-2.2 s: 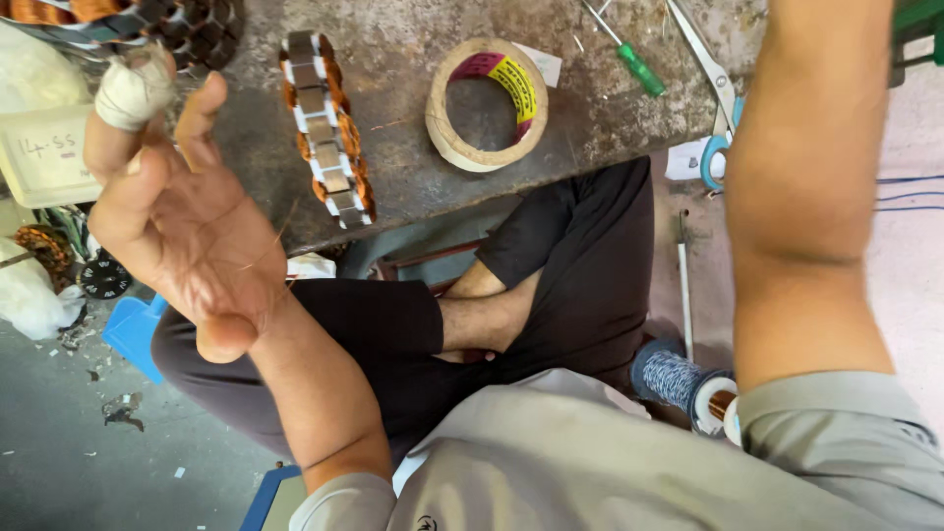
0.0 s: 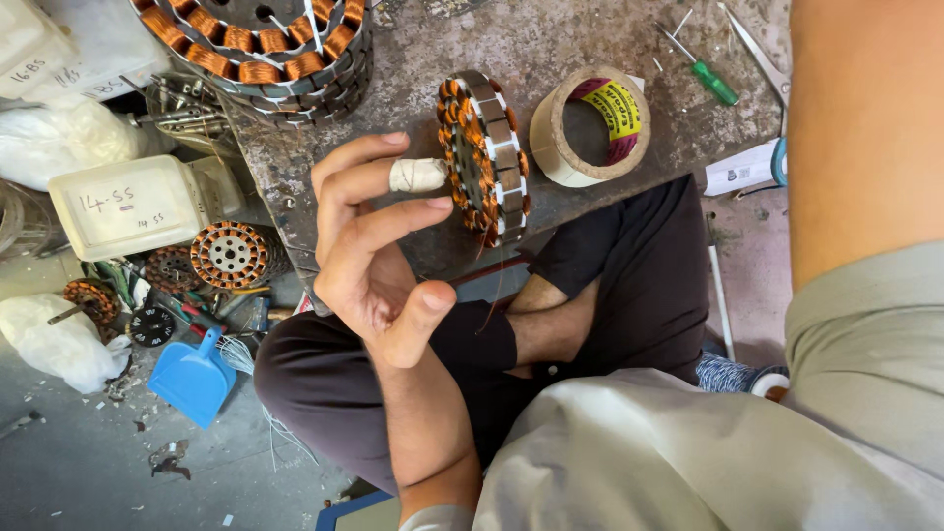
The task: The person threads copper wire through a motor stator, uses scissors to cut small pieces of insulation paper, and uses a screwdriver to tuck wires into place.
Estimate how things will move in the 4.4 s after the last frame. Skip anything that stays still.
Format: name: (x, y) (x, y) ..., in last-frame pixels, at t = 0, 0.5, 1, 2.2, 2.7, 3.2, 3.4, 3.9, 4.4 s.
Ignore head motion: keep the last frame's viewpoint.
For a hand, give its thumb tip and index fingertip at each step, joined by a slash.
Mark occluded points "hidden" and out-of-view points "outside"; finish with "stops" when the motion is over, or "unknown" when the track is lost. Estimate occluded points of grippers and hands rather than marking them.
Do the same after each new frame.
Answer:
short white insulation sleeve: hidden hidden hidden outside (753, 171) (644, 241) stops
short white insulation sleeve: hidden hidden hidden hidden (751, 166) (694, 206) (676, 220) (637, 247) (637, 251)
left hand: (454, 295)/(441, 205) (440, 280)/(415, 187) (463, 301)/(404, 247) (660, 305)/(650, 285) (674, 252)/(671, 219) (639, 241)/(634, 234) stops

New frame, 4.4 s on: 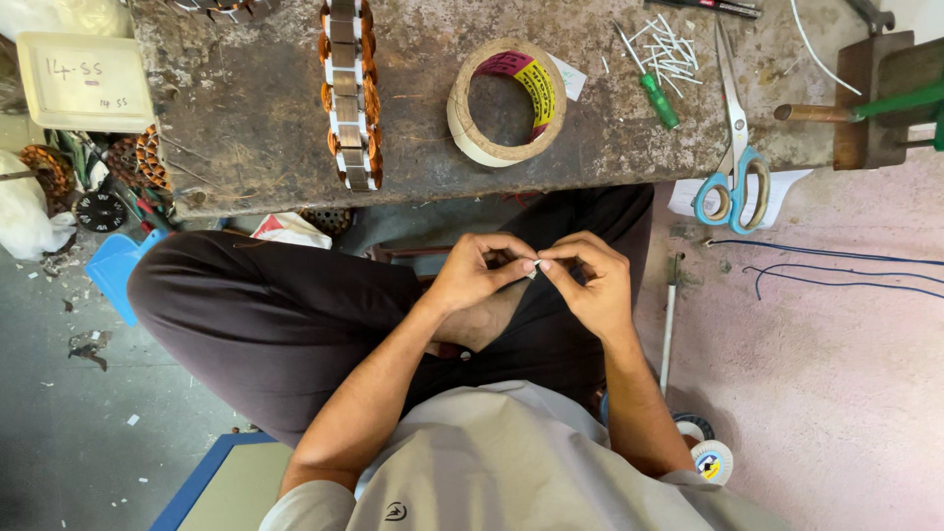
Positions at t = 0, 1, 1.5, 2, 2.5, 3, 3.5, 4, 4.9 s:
blue-handled scissors: (735, 140) (737, 144) (736, 171) (583, 321) (556, 333) (405, 524) (684, 375) (572, 319) (524, 307)
short white insulation sleeve: (538, 264) (551, 264) (547, 269) (570, 308) outside outside (670, 502) (463, 357) (495, 334)
short white insulation sleeve: (533, 273) (546, 263) (544, 268) (568, 307) outside outside (665, 499) (461, 354) (491, 333)
left hand: (532, 265)/(536, 260) (539, 269)/(538, 264) (534, 271)/(532, 266) (552, 311)/(550, 308) outside outside (634, 494)/(632, 500) (442, 364)/(435, 368) (476, 333)/(465, 341)
right hand: (541, 261)/(544, 251) (725, 215)/(748, 194) (714, 222)/(741, 207) (573, 404)/(548, 336) (612, 499)/(536, 401) outside (650, 479)/(662, 411) (551, 421)/(559, 365) (516, 412)/(522, 366)

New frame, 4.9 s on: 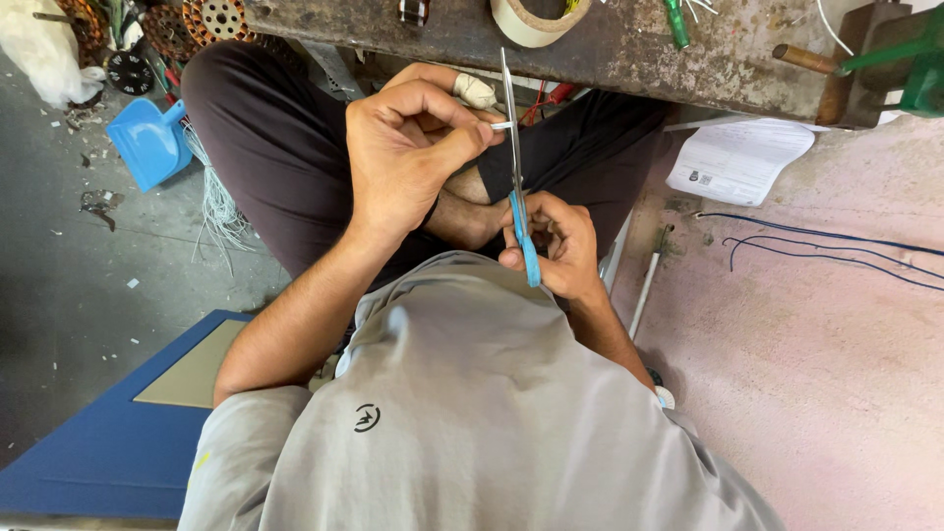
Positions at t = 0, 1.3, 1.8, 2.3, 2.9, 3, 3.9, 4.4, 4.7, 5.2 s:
blue-handled scissors: (518, 186) (545, 167) (553, 148) (536, 153) (493, 193) (498, 196) (496, 197) (493, 195) (492, 194) (634, 159)
short white insulation sleeve: (501, 127) (449, 74) hidden hidden (465, 141) (469, 146) (438, 149) (437, 147) (437, 146) (436, 136)
short white insulation sleeve: (499, 125) (451, 89) hidden hidden hidden hidden hidden hidden hidden hidden
left hand: (485, 126)/(475, 126) (428, 73)/(418, 70) unknown
right hand: (496, 257)/(509, 221) (520, 220)/(531, 201) (527, 200)/(538, 186) (507, 210)/(521, 184) (476, 259)/(501, 218) (480, 263)/(504, 223) (481, 267)/(503, 233) (478, 265)/(497, 233) (477, 264)/(495, 233) (595, 185)/(616, 167)

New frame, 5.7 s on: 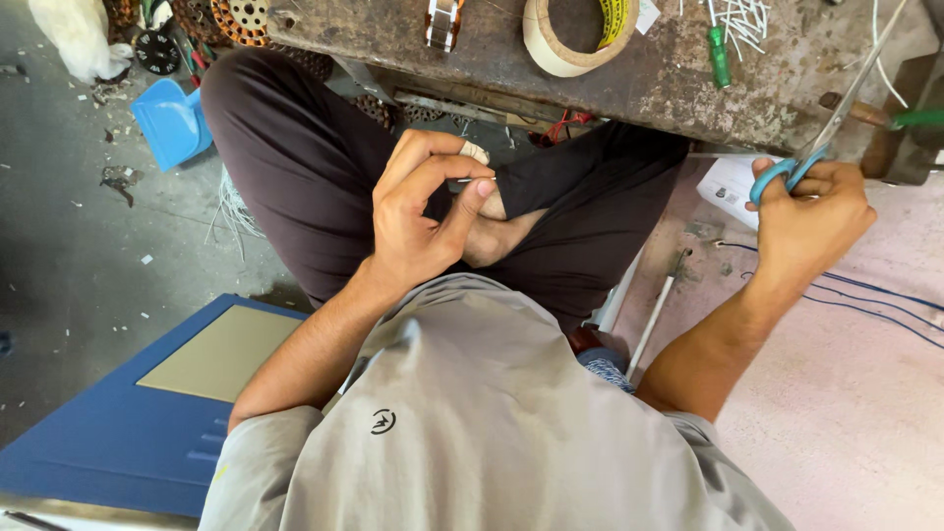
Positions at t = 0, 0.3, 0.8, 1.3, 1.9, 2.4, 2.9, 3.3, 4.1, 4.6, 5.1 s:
copper-wound motor stator: (444, 24) (444, 24) (444, 24) (444, 24) (444, 24) (444, 24) (444, 24) outside outside stops
blue-handled scissors: (820, 140) (813, 131) (812, 135) (789, 116) stops
short white insulation sleeve: (469, 180) (477, 184) (502, 218) (500, 240) (485, 88) outside outside outside outside outside outside
left hand: (490, 183)/(482, 171) (494, 187)/(486, 175) (510, 219)/(501, 210) (501, 250)/(498, 230) (495, 115)/(478, 65) outside outside outside outside outside outside
right hand: (764, 172)/(789, 181) (760, 166)/(787, 172) (773, 155)/(814, 158) (727, 177)/(745, 159) (488, 89)/(503, 69) outside outside outside outside outside outside

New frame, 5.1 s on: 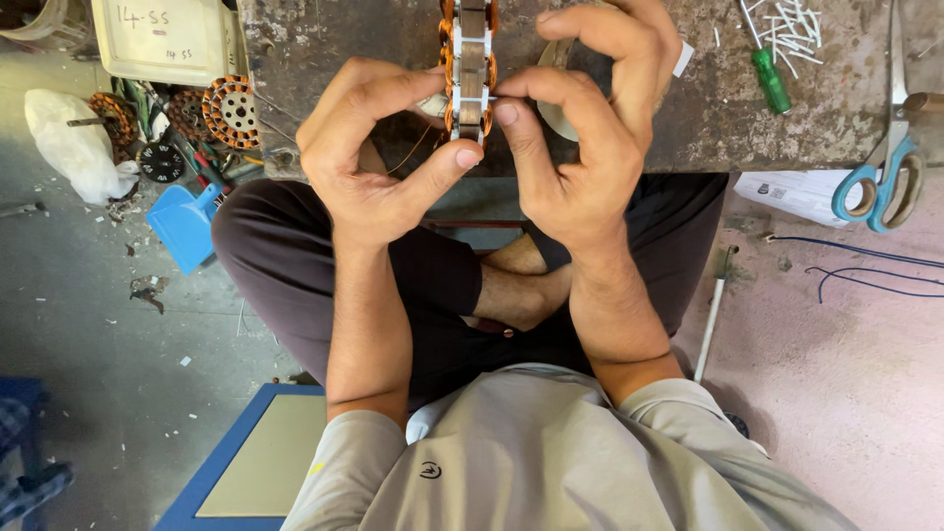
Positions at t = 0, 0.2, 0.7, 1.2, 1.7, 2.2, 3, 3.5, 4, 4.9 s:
copper-wound motor stator: (469, 69) (468, 65) (469, 63) (474, 64) (428, 66) (402, 68) (415, 121) (412, 123) (439, 123) (487, 113)
green-handled screwdriver: (765, 66) (765, 66) (765, 66) (765, 66) (765, 66) (765, 66) (600, 153) (567, 123) (500, 117) (561, 117)
short white insulation sleeve: (493, 97) hidden hidden hidden (722, 395) hidden hidden hidden hidden hidden
left hand: (482, 141)/(433, 78) (482, 144)/(434, 80) (479, 144)/(435, 80) (484, 146)/(437, 81) (468, 157)/(412, 86) (446, 156)/(392, 82) (445, 161)/(398, 69) (438, 161)/(383, 76) (462, 156)/(414, 86) (498, 128)/(467, 79)
right hand: (488, 105)/(509, 98) (485, 101)/(508, 95) (487, 106)/(506, 101) (491, 104)/(510, 99) (696, 346)/(700, 351) (767, 119)/(848, 89) (702, 182)/(738, 139) (640, 144)/(680, 105) (555, 131)/(578, 116) (623, 133)/(642, 129)

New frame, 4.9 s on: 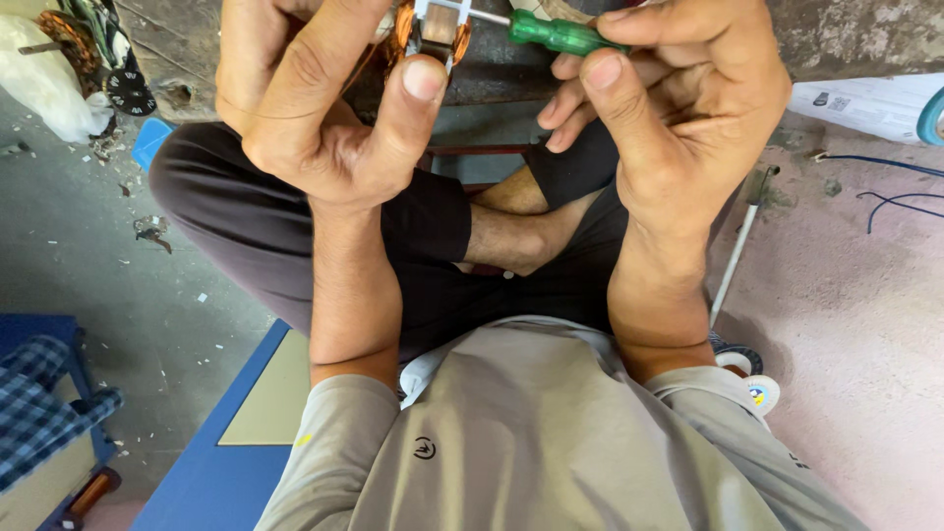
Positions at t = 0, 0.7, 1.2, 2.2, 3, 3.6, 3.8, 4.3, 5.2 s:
copper-wound motor stator: (432, 30) (363, 36) (343, 46) (353, 22) (418, 24) stops
green-handled screwdriver: (538, 30) hidden hidden hidden outside stops
short white insulation sleeve: hidden hidden (603, 296) outside (410, 11) stops
left hand: (427, 53)/outside (353, 71)/outside (353, 107)/outside (386, 104)/outside (424, 390)/(303, 412) (599, 201)/(611, 184) (587, 193)/(590, 203) (510, 169)/(481, 174) (382, 151)/(365, 148)
right hand: (607, 50)/(637, 41) (681, 156)/(735, 114) (619, 251)/(658, 243) (432, 41)/(443, 6) (627, 92)/(660, 74) (612, 222)/(652, 202) (645, 195)/(650, 141) (516, 168)/(526, 138) (511, 98)/(526, 84)

